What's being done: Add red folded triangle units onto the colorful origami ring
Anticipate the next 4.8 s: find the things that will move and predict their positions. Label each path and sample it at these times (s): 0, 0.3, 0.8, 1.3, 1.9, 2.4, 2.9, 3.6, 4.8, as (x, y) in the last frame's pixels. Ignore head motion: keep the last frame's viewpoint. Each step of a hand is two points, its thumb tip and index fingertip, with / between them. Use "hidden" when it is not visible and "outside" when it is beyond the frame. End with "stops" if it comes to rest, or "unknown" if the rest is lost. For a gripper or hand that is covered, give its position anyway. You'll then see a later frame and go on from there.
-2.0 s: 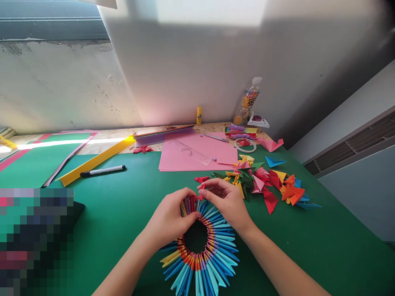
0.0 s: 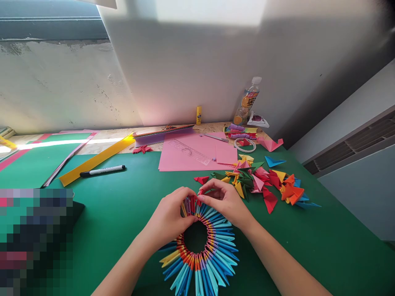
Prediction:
right hand: (198, 198)/(201, 194) (197, 200)/(202, 195) (197, 201)/(201, 195) (196, 201)/(200, 196) (195, 205)/(201, 199) (195, 208)/(201, 200) (195, 207)/(200, 201) (196, 202)/(198, 200) (264, 179)/(262, 178)

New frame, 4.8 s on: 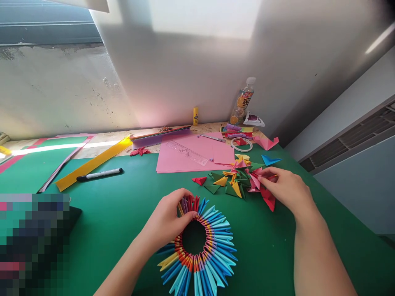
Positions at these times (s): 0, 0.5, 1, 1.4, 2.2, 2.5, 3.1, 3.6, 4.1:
red folded triangle unit: (271, 178) (270, 178) (268, 179) (265, 170) (210, 184) (206, 187) (207, 186) (206, 188) (204, 189)
right hand: (261, 178)/(259, 177) (263, 178)/(262, 177) (261, 179)/(258, 179) (274, 166)/(269, 164) (219, 182)/(216, 181) (211, 189)/(213, 186) (210, 190)/(216, 191) (210, 189)/(205, 182) (209, 191)/(204, 184)

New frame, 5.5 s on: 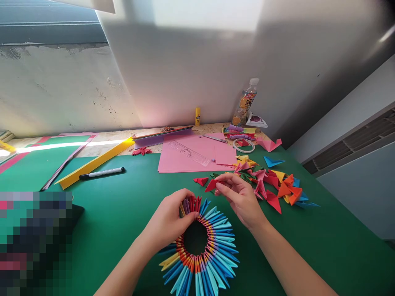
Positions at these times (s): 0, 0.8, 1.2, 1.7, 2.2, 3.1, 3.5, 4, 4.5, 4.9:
red folded triangle unit: (211, 186) (210, 188) (208, 192) (205, 194) (205, 194) (203, 195) (204, 196) (204, 192) (206, 186) (202, 189)
left hand: (196, 213)/(197, 204) (196, 211)/(199, 198) (200, 214)/(198, 203) (200, 213)/(200, 204) (200, 213)/(200, 205) (199, 213)/(200, 205) (199, 213)/(200, 205) (199, 213)/(199, 205) (201, 208)/(197, 194) (194, 198)/(193, 190)
right hand: (217, 184)/(216, 180) (212, 188)/(213, 182) (210, 189)/(209, 184) (207, 192)/(206, 186) (206, 192)/(205, 186) (207, 190)/(206, 187) (208, 190)/(210, 190) (209, 189)/(209, 185) (214, 185)/(210, 180) (211, 188)/(207, 184)

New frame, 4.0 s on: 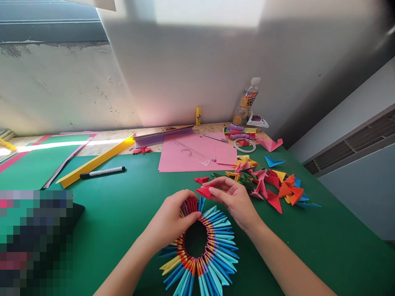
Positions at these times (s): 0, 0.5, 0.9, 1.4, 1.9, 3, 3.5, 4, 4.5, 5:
red folded triangle unit: (204, 192) (207, 186) (203, 189) (199, 192) (200, 198) (202, 206) (202, 202) (205, 205) (205, 208) (207, 211)
left hand: (200, 213)/(200, 205) (202, 207)/(198, 194) (195, 198)/(193, 190) (194, 198)/(192, 193) (195, 200)/(194, 197) (198, 207)/(203, 198) (196, 204)/(195, 200) (198, 209)/(195, 205) (199, 208)/(196, 205) (203, 212)/(202, 205)
right hand: (210, 188)/(210, 184) (215, 185)/(211, 179) (212, 187)/(208, 184) (208, 192)/(204, 188) (209, 195)/(207, 189) (214, 199)/(208, 198) (213, 201)/(206, 198) (214, 203)/(212, 194) (213, 207)/(213, 201) (210, 208)/(212, 203)

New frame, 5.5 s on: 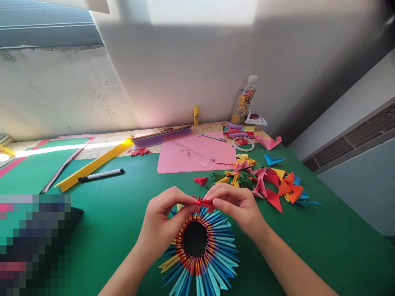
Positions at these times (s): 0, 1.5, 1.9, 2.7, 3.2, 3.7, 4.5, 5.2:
red folded triangle unit: (204, 203) (212, 191) (219, 188) (209, 187) (209, 182) stops
left hand: (194, 207)/(198, 205) (195, 209)/(205, 197) (196, 213)/(203, 204) (192, 212)/(195, 198) (194, 213)/(192, 204) stops
right hand: (214, 202)/(208, 201) (217, 184)/(218, 176) (224, 179)/(225, 171) (214, 184)/(213, 178) (216, 181)/(215, 180) (215, 183)/(214, 182) stops

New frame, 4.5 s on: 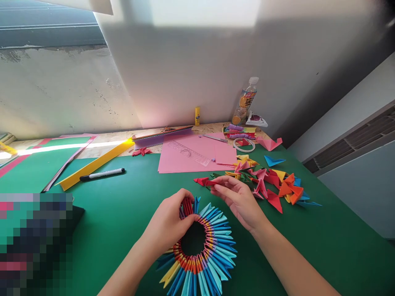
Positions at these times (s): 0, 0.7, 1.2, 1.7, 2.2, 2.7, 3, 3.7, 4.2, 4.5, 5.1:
red folded triangle unit: (207, 183) (208, 184) (207, 186) (206, 190) (204, 191) (203, 193) (203, 194) stops
right hand: (216, 184)/(214, 182) (214, 184)/(214, 181) (213, 187)/(213, 183) (209, 192)/(210, 180) (207, 189)/(207, 184) (205, 191)/(206, 187) (205, 191)/(206, 188) (204, 192)/(204, 187) (204, 192)/(205, 188) (204, 191)/(205, 187) (202, 195)/(202, 189)

